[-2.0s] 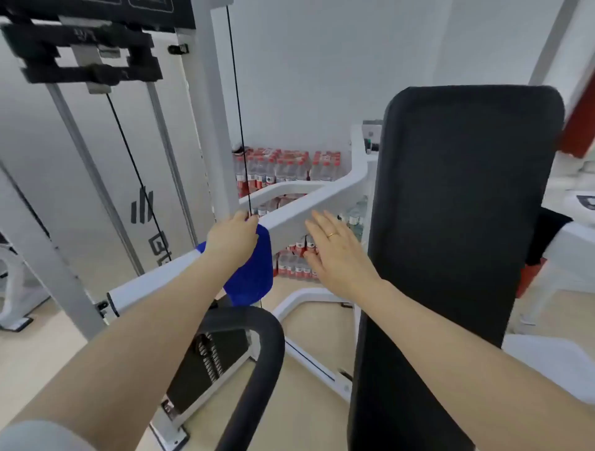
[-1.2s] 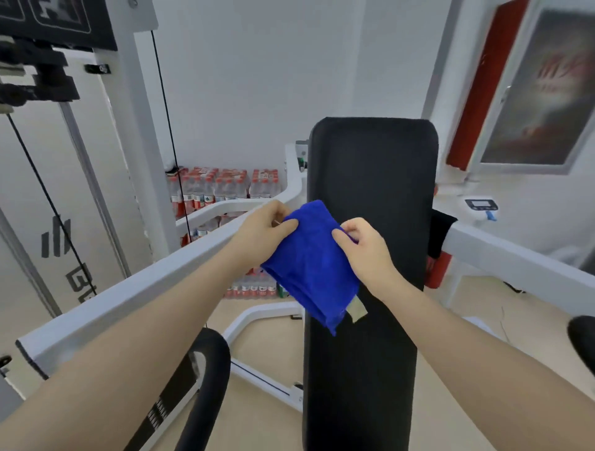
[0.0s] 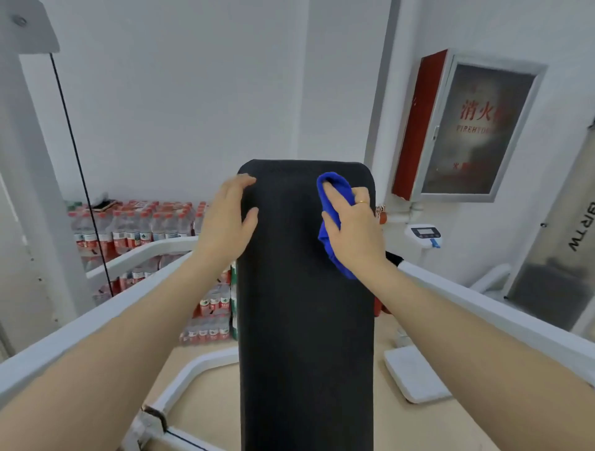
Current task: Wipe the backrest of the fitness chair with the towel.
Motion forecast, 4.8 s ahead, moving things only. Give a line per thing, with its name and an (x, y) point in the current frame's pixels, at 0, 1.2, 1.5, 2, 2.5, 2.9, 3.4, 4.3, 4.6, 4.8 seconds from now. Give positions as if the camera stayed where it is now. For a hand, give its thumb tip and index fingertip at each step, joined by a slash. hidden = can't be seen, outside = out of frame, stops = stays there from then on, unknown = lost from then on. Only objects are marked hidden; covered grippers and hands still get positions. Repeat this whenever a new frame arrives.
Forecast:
blue towel: (335, 197) (281, 167) (278, 188) (299, 219) (261, 157) (258, 194) (250, 224) (259, 233) (310, 157) (289, 222)
left hand: (255, 205)/(251, 176) (260, 215)/(239, 182) (259, 216)/(241, 182) (219, 219)/(241, 199) (227, 216)/(244, 197) (222, 236)/(240, 199) (237, 210)/(251, 200) (233, 196)/(246, 201) (247, 213)/(241, 199) (246, 210)/(241, 201)
right hand: (327, 207)/(328, 174) (285, 181)/(269, 155) (270, 206)/(268, 174) (251, 216)/(234, 197) (259, 175)/(251, 159) (265, 210)/(248, 194) (258, 224)/(244, 222) (267, 246)/(252, 236) (311, 171)/(301, 153) (295, 242)/(280, 224)

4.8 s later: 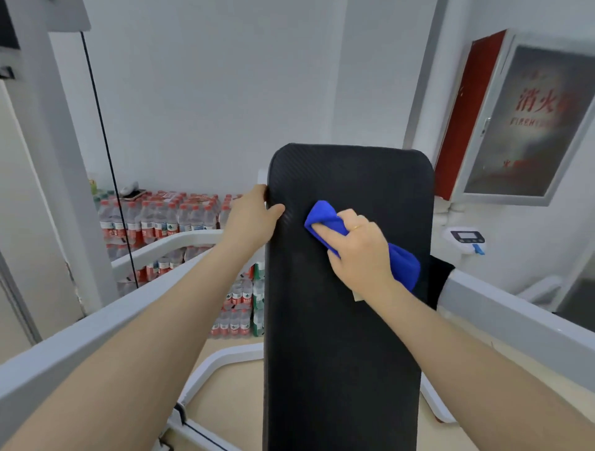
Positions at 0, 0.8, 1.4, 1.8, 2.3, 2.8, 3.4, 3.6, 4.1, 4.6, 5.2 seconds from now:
blue towel: (328, 219) (384, 169) (399, 175) (400, 235) (397, 264) (391, 274) (386, 277) (399, 231) (399, 219) (392, 222) (390, 230)
left hand: (279, 203)/(273, 192) (292, 211)/(262, 163) (347, 276)/(309, 199) (345, 296)/(343, 229) (347, 305)/(347, 227) (343, 307)/(344, 229) (337, 313)/(338, 235) (337, 312)/(336, 235) (338, 311)/(338, 233) (338, 312)/(339, 234) (341, 306)/(342, 232)
right hand: (335, 243)/(318, 221) (392, 189)/(366, 169) (414, 199)/(387, 180) (411, 257)/(388, 243) (410, 289)/(392, 273) (405, 300)/(390, 291) (396, 300)/(381, 287) (403, 257)/(388, 239) (401, 244)/(386, 221) (396, 251)/(381, 228) (393, 258)/(380, 234)

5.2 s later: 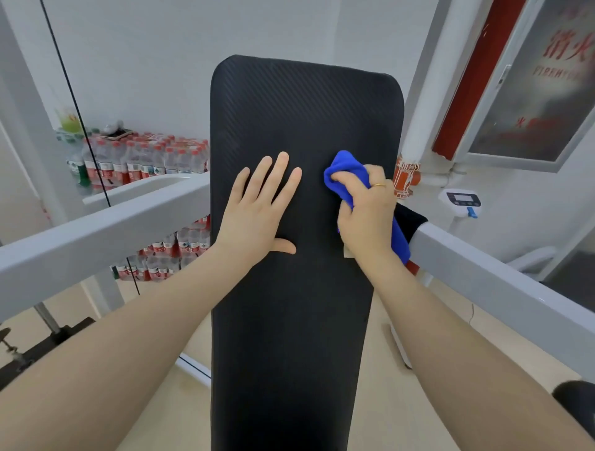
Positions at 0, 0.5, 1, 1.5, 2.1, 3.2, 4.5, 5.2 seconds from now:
blue towel: (348, 168) (344, 156) (325, 150) (298, 153) (262, 152) (227, 230) (253, 286) (289, 246)
left hand: (291, 246)/(294, 166) (270, 220)/(259, 154) (248, 243)/(212, 181) (234, 240)/(215, 183) (234, 242)/(212, 184) (193, 240)/(217, 203) (225, 264)/(217, 198) (265, 307)/(209, 233)
right hand: (348, 200)/(337, 172) (346, 190)/(333, 160) (328, 178)/(315, 156) (301, 183)/(287, 157) (265, 181)/(251, 160) (235, 247)/(220, 231) (269, 302)/(244, 285) (301, 273)/(282, 249)

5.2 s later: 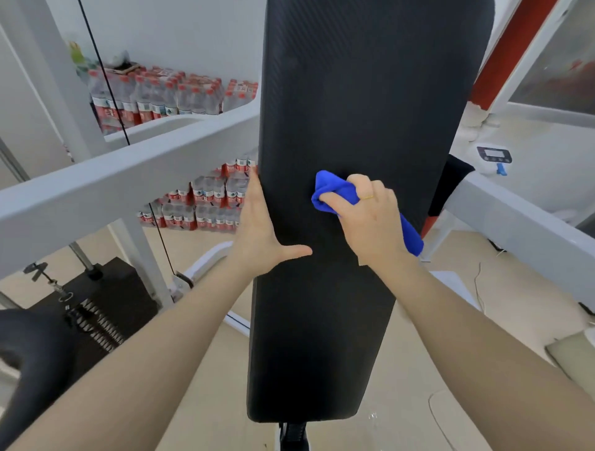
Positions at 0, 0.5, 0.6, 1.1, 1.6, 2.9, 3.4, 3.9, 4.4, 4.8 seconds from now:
blue towel: (337, 188) (356, 181) (358, 177) (378, 181) (393, 182) (400, 223) (396, 204) (390, 207) (381, 225) (360, 273)
left hand: (313, 248)/(255, 171) (309, 247)/(251, 179) (308, 246)/(251, 179) (308, 246)/(253, 186) (341, 254)/(278, 210) (333, 271)/(287, 218) (333, 271)/(287, 217) (333, 271)/(288, 217) (319, 287)/(290, 225) (313, 291)/(291, 227)
right hand: (347, 216)/(330, 191) (368, 202)/(352, 187) (369, 200)/(356, 183) (391, 205)/(379, 185) (405, 204)/(392, 190) (400, 246)/(394, 233) (399, 222)/(391, 209) (396, 223)/(386, 213) (392, 248)/(382, 232) (378, 291)/(365, 280)

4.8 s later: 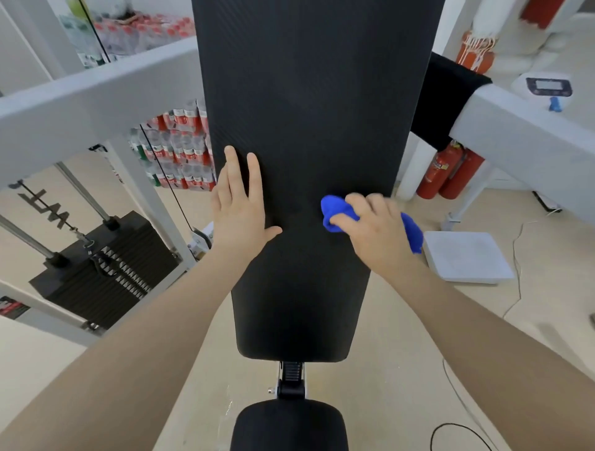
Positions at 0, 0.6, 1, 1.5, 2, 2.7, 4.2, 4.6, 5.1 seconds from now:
blue towel: (338, 209) (322, 186) (309, 225) (301, 231) (299, 213) (277, 199) (245, 215) (225, 188) (221, 174)
left hand: (282, 225)/(250, 151) (282, 223)/(210, 166) (280, 223)/(211, 167) (276, 225)/(211, 166) (274, 226)/(213, 167) (243, 212)/(211, 164) (234, 221)/(214, 173) (233, 225)/(227, 200) (230, 227)/(229, 201)
right hand: (358, 229)/(343, 216) (341, 205)/(324, 191) (329, 247)/(311, 232) (321, 253)/(305, 240) (319, 230)/(300, 219) (301, 214)/(279, 205) (266, 230)/(249, 222) (242, 203)/(230, 197) (238, 190)/(227, 186)

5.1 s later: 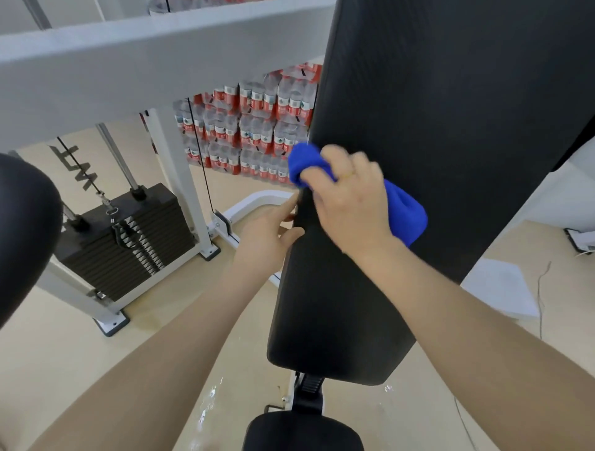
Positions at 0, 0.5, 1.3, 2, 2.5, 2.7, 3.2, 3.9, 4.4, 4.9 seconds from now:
blue towel: (309, 163) (318, 184) (355, 277) (324, 226) (337, 232) (342, 245) (355, 268) (352, 290) (370, 282) (392, 291)
left hand: (301, 225)/(301, 194) (295, 240)/(302, 204) (266, 258)/(299, 225) (267, 264)/(297, 223) (296, 276)/(297, 220) (325, 279)/(306, 223) (327, 289)/(285, 226) (325, 282)/(287, 228) (336, 283)/(287, 239) (358, 282)/(279, 274)
right hand: (325, 185)/(313, 178) (333, 202)/(320, 193) (314, 288)/(300, 279) (343, 243)/(329, 233) (356, 249)/(343, 238) (356, 267)/(343, 251) (372, 284)/(356, 270) (376, 306)/(359, 294) (390, 296)/(376, 286) (406, 311)/(393, 298)

